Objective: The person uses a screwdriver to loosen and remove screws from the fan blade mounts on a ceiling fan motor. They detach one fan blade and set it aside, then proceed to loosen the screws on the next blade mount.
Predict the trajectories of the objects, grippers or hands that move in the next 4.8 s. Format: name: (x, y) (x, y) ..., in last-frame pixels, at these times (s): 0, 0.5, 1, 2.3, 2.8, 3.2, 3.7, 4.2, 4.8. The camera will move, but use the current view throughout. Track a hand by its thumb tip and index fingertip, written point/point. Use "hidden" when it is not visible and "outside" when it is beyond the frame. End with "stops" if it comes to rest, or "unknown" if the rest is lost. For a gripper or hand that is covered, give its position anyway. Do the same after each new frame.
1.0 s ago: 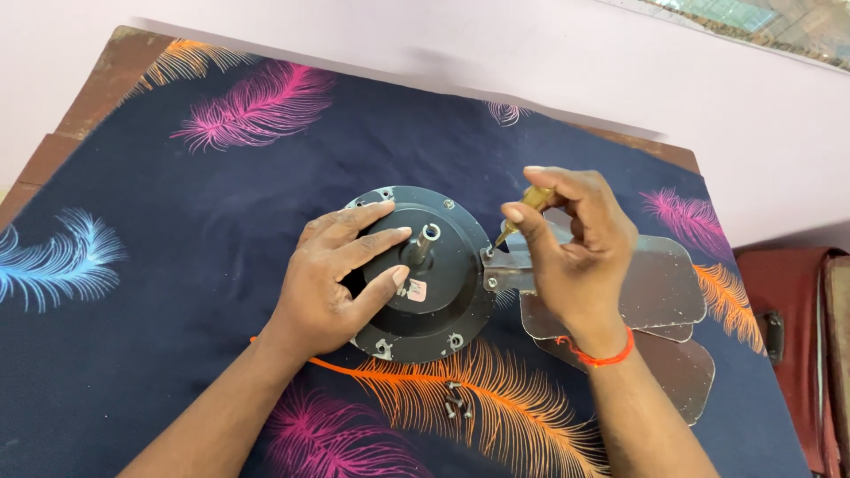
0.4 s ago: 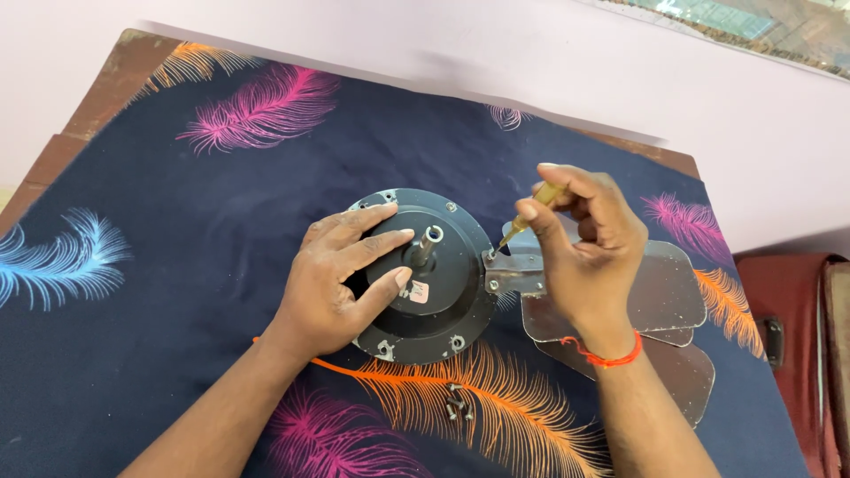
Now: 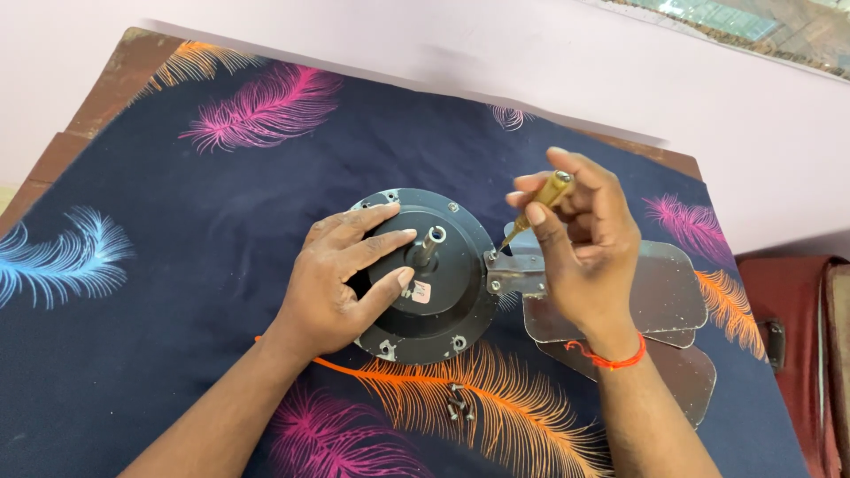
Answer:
yellow-handled screwdriver: (538, 206) (536, 209) (552, 196) (572, 220) (570, 217) (543, 239) (534, 239) (526, 246) (536, 242)
right hand: (530, 207)/(554, 160) (515, 208)/(546, 162) (556, 202)/(582, 144) (541, 215)/(547, 198) (567, 204)/(604, 162) (545, 225)/(574, 196) (539, 232)/(553, 201) (519, 250)/(530, 219) (531, 242)/(545, 205)

